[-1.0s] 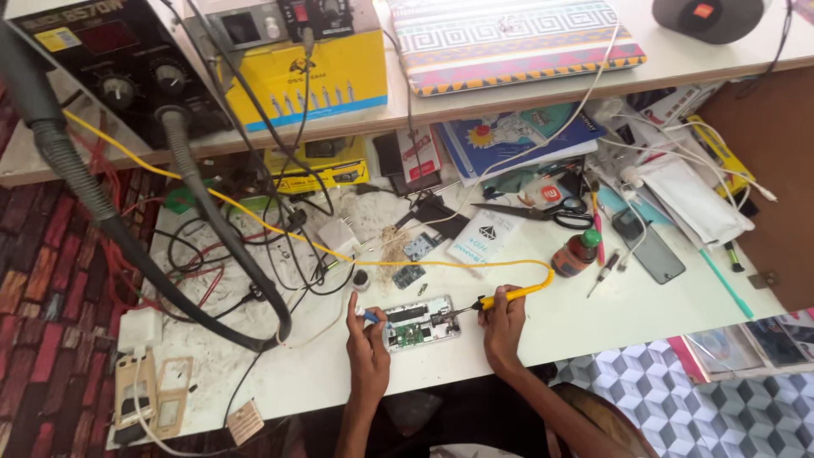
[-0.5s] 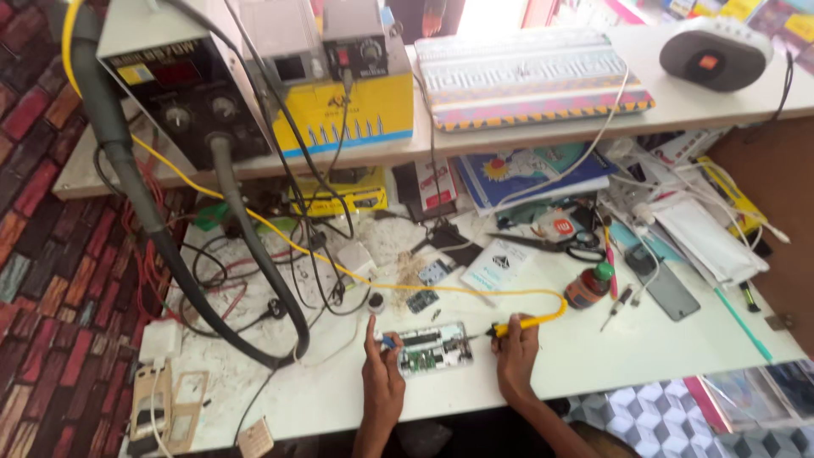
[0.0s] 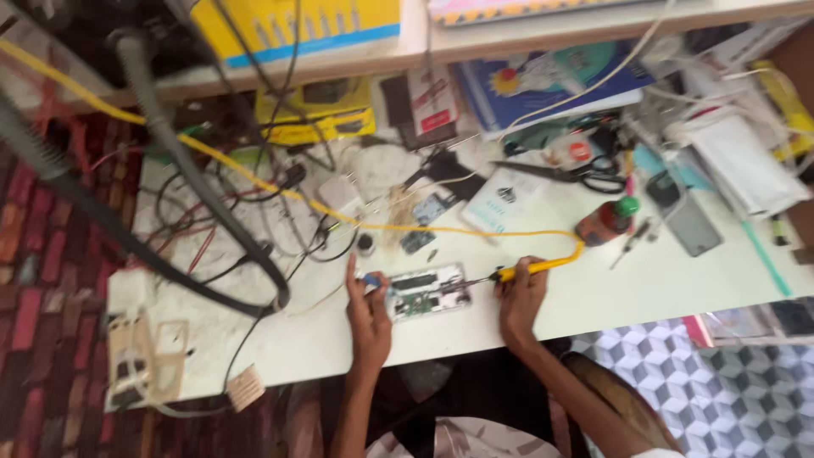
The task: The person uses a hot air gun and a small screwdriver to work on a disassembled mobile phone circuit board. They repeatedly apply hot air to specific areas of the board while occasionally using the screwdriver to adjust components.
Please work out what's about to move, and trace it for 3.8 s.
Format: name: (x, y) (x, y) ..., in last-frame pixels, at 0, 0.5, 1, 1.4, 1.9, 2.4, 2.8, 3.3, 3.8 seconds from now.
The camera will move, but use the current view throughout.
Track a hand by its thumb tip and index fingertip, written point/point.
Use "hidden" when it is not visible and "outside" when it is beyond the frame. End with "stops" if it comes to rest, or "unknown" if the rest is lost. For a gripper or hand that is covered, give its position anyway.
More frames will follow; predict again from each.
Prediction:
small blue screwdriver: (373, 280) (381, 287) (385, 287) (385, 287) (390, 294) (359, 349) (386, 358) (385, 295) (363, 306)
opened phone with green circuit board: (427, 293) (431, 292) (429, 291) (429, 291) (428, 310) (419, 308) (419, 308) (422, 300) (420, 298)
left hand: (377, 289)/(352, 260) (384, 293)/(361, 263) (387, 293)/(365, 259) (386, 295)/(362, 261) (391, 303)/(375, 270) (369, 348)/(366, 331) (389, 350)/(395, 347) (388, 294)/(393, 289) (367, 306)/(370, 302)

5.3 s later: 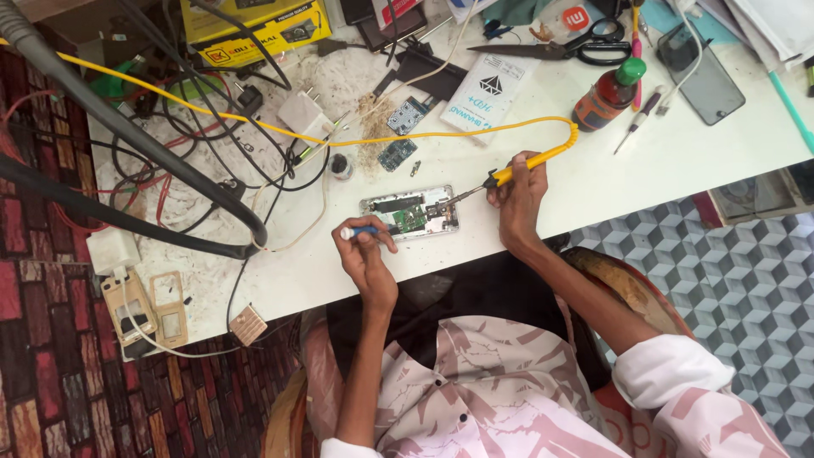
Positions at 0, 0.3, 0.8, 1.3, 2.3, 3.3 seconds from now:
small blue screwdriver: (360, 232) (378, 208) (380, 254) (389, 244) (414, 225) (348, 226)
left hand: (364, 231)/(370, 223) (378, 209)/(385, 203) (377, 252)/(384, 243) (382, 252)/(384, 235) (423, 228)/(411, 220) (421, 231)/(409, 212)

